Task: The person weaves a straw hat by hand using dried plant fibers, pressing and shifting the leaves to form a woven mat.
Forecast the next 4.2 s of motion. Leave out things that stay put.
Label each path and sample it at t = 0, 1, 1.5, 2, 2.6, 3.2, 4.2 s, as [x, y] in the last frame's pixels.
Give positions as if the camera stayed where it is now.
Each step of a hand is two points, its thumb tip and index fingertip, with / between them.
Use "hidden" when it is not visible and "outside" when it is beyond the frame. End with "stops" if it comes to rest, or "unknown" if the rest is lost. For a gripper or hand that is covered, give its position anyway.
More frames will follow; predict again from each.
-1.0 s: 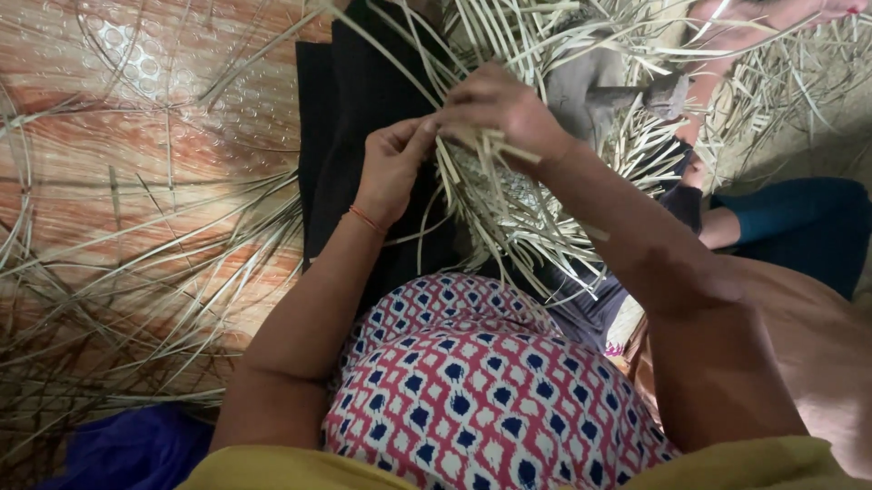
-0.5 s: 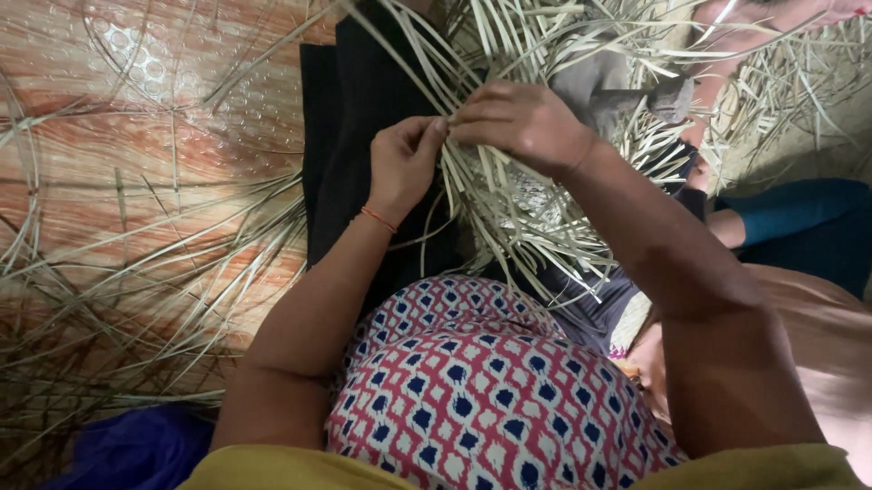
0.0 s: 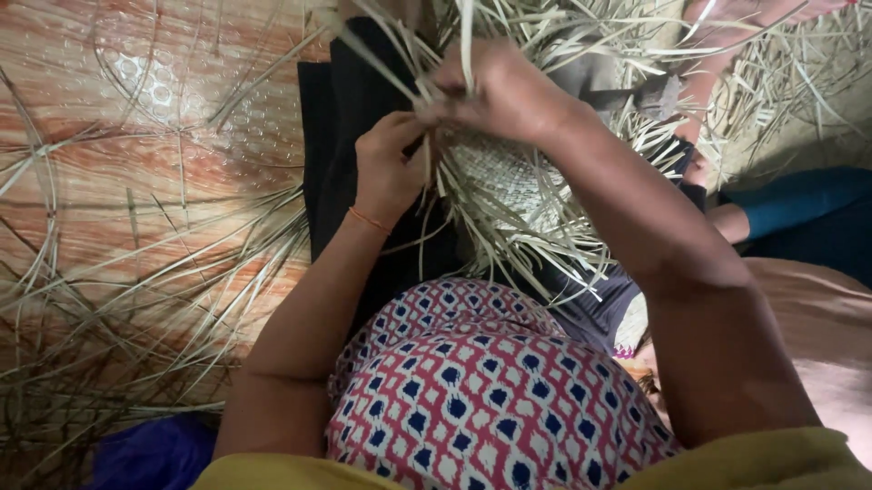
left hand: [429, 144]/[433, 120] [434, 127]/[434, 116] [441, 131]/[441, 124] [449, 113]/[457, 124] [447, 109]/[453, 119] [459, 111]/[454, 119] [461, 96]/[463, 92]
right hand: [434, 100]/[440, 94] [479, 105]/[463, 112] [438, 86]/[451, 79] [479, 111]/[456, 122] [470, 113]/[470, 112] [449, 68]/[471, 74] [471, 98]/[481, 100]

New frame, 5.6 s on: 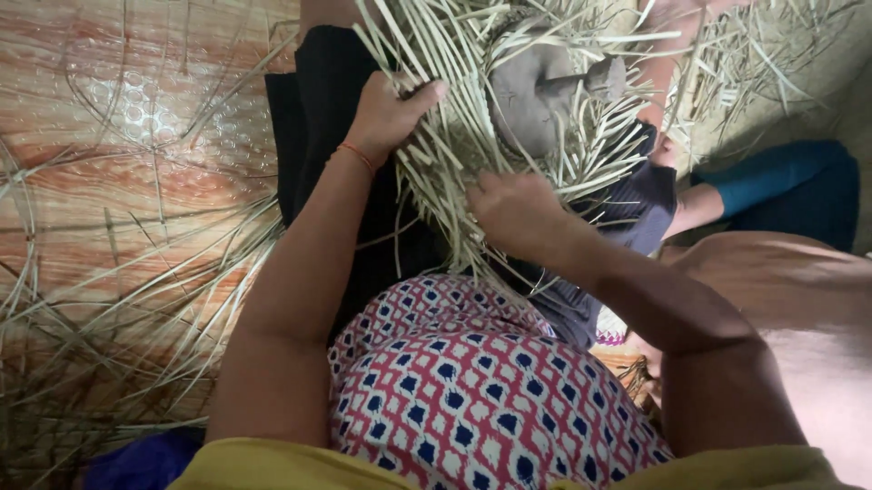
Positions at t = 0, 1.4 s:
left hand: [438, 85]/[423, 108] [403, 92]/[389, 141]
right hand: [488, 207]/[484, 194] [416, 213]/[403, 201]

